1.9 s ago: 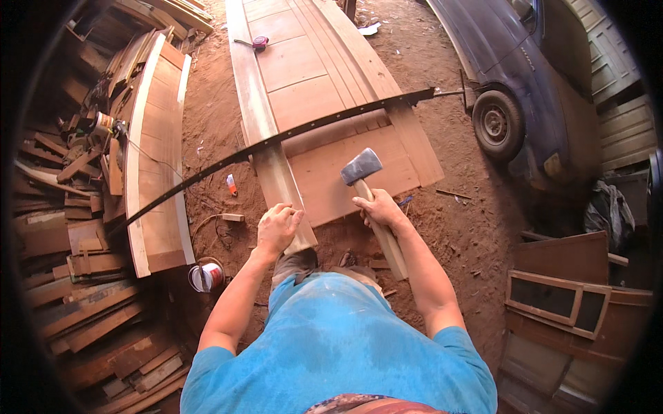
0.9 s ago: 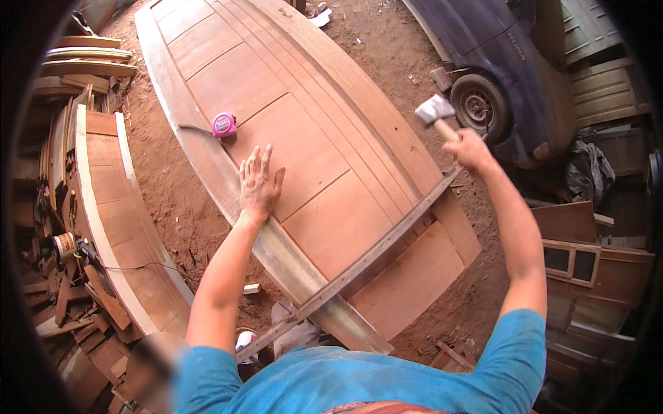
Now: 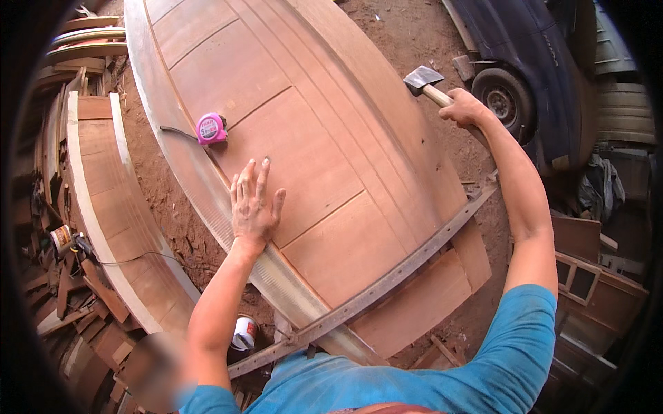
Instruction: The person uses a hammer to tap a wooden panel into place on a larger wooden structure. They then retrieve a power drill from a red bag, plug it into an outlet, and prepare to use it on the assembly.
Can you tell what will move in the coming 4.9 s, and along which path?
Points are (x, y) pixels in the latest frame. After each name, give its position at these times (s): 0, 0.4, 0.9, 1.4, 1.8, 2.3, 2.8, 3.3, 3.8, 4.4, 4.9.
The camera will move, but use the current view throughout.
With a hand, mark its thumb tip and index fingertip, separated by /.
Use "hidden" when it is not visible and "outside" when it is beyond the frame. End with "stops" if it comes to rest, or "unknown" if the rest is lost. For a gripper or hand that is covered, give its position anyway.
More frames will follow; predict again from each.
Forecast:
wooden-handled axe-head hammer: (439, 97) (441, 99) (435, 276) (407, 317) (408, 311) (410, 309) (411, 307) (409, 308) (402, 307) stops
left hand: (281, 190)/(265, 161) (287, 189)/(269, 158) (283, 186)/(270, 173) (271, 182)/(266, 180) (266, 180)/(257, 190) (274, 182)/(259, 198) (262, 175)/(260, 175) (265, 262)/(266, 263) (288, 376)/(291, 369) (293, 386)/(297, 387) (293, 385)/(301, 385)
right hand: (443, 114)/(449, 111) (441, 115)/(449, 110) (428, 276)/(435, 272) (409, 303)/(426, 300) (406, 297)/(432, 295) (408, 296)/(433, 294) (410, 292)/(434, 290) (410, 288)/(434, 285) (401, 296)/(424, 281) (398, 310)/(415, 288) (400, 310)/(415, 288)

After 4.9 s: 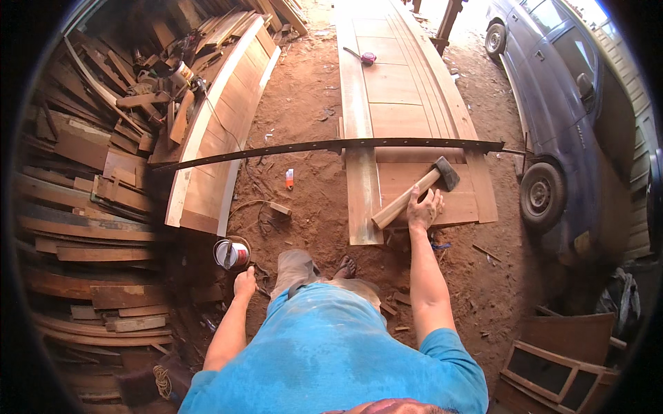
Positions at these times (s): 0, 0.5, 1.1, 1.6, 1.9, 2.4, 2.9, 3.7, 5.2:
blue corded power drill: hidden hidden (179, 403) (179, 403) (179, 403) (179, 403) (179, 403) (183, 410) outside
left hand: (251, 268)/(254, 284) (251, 334)/(256, 339) (266, 401)/(275, 403) (276, 401)/(279, 398) (279, 404)/(282, 400) (261, 400)/(265, 396) outside outside outside
right hand: (416, 188)/(432, 190) (405, 218)/(419, 211) (328, 313)/(332, 312) (256, 288)/(262, 288) (208, 318)/(212, 315) (185, 347)/(189, 344) (187, 395)/(189, 392) outside/(194, 412) outside

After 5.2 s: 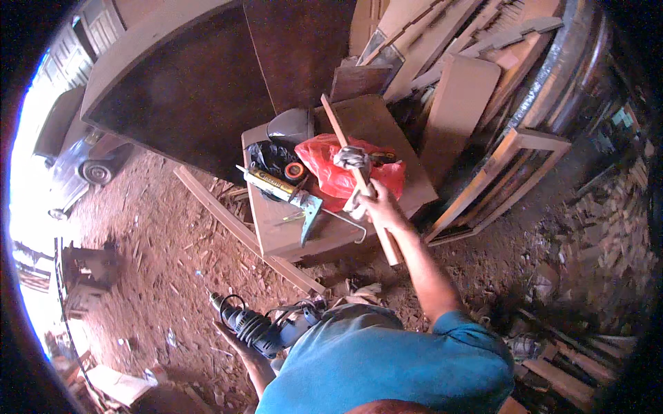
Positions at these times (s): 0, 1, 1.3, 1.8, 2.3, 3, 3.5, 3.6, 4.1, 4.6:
blue corded power drill: (259, 327) (277, 334) (281, 336) (281, 300) (310, 207) (306, 201) (313, 189) stops
wooden stick with tied rag: (358, 178) (382, 139) stops
black and orange screwdriver: hidden hidden hidden hidden hidden (371, 173) (361, 160) (364, 159) (373, 132) (391, 118)
left hand: (211, 311)/(228, 312) (225, 328)/(244, 324) (232, 333)/(252, 329) (240, 283)/(261, 278) (281, 184)/(288, 183) (318, 199)/(270, 207) (335, 174)/(329, 172) (325, 171)/(317, 174) (347, 188)/(327, 169) (375, 205)/(369, 200)
right hand: (359, 197)/(368, 179) (353, 153)/(353, 147) (350, 124)/(355, 126) (353, 159)/(358, 154) (355, 166)/(350, 153) (352, 142)/(346, 143) (353, 172)/(347, 164) (357, 170)/(350, 161) (369, 145)/(363, 137) (392, 201)/(384, 199)

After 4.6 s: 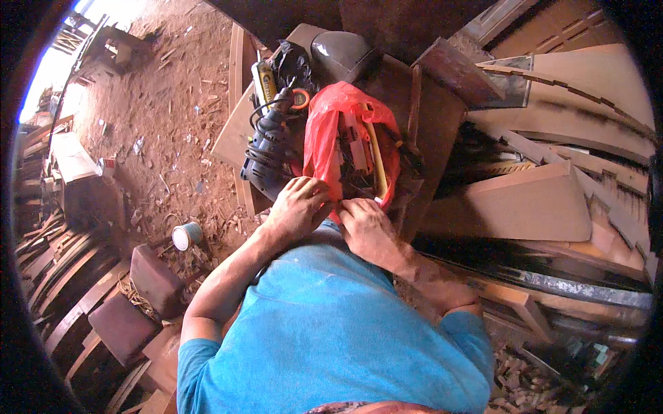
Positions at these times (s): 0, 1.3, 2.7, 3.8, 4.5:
left hand: (329, 209)/(328, 198) (324, 177)/(309, 160) (311, 140)/(312, 115) (304, 136)/(303, 113) (302, 137)/(302, 113)
right hand: (345, 223)/(342, 213) (346, 172)/(350, 144) (365, 139)/(366, 134) (342, 154)/(341, 155) (336, 148)/(342, 146)

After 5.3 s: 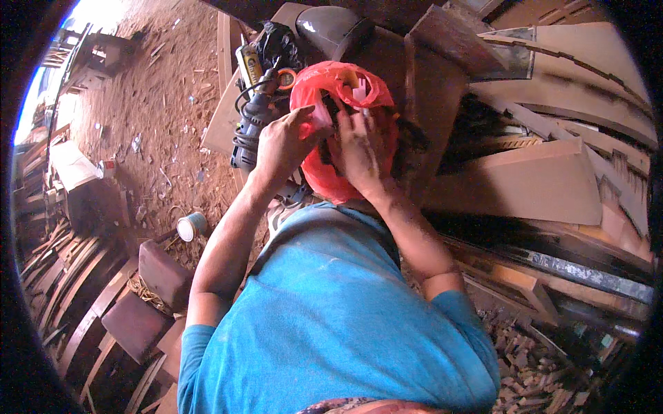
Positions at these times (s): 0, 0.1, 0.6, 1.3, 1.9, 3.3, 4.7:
left hand: (321, 128)/(311, 109) (321, 115)/(314, 97) (325, 71)/(354, 33) (323, 95)/(342, 76) (343, 117)/(354, 106) (336, 98)/(339, 93) (276, 173)/(292, 171)
right hand: (343, 135)/(338, 115) (324, 142)/(318, 125) (339, 139)/(339, 108) (320, 135)/(326, 110) (365, 118)/(371, 103) (366, 112)/(364, 109) (322, 191)/(322, 180)

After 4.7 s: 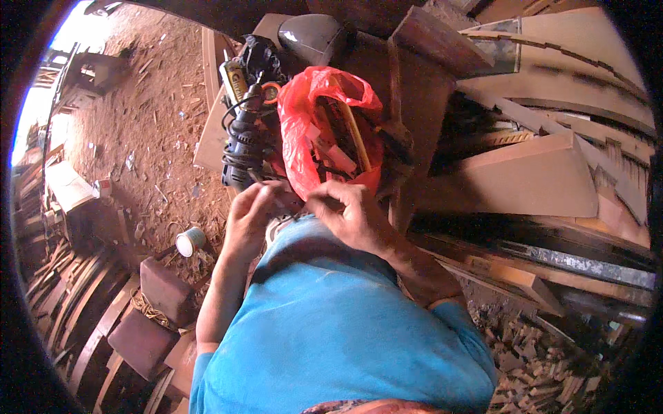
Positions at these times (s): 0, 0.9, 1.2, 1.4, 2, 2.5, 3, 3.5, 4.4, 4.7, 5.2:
red plastic bag: (329, 132) (328, 137) (328, 140) (326, 142) (327, 140) (327, 141) (327, 139) (325, 145) stops
small metal drill bits: (290, 199) hidden hidden hidden hidden (335, 131) (287, 143) (313, 126) (297, 128) stops
left hand: (267, 189)/(282, 186) (282, 151)/(291, 143) (321, 122)/(322, 111) (319, 124)/(317, 111) (317, 125)/(313, 112) (333, 142)/(333, 143) (299, 151)/(302, 154) (320, 129)/(304, 126) (303, 133)/(294, 130) stops
right hand: (313, 205)/(312, 194) (301, 180)/(308, 149) (331, 147)/(331, 137) (336, 135)/(330, 127) (341, 149)/(340, 141) (348, 165)/(341, 157) (312, 150)/(321, 129) (325, 149)/(323, 135) (323, 120)/(321, 111) (324, 125)/(326, 121) (334, 135)/(332, 127)

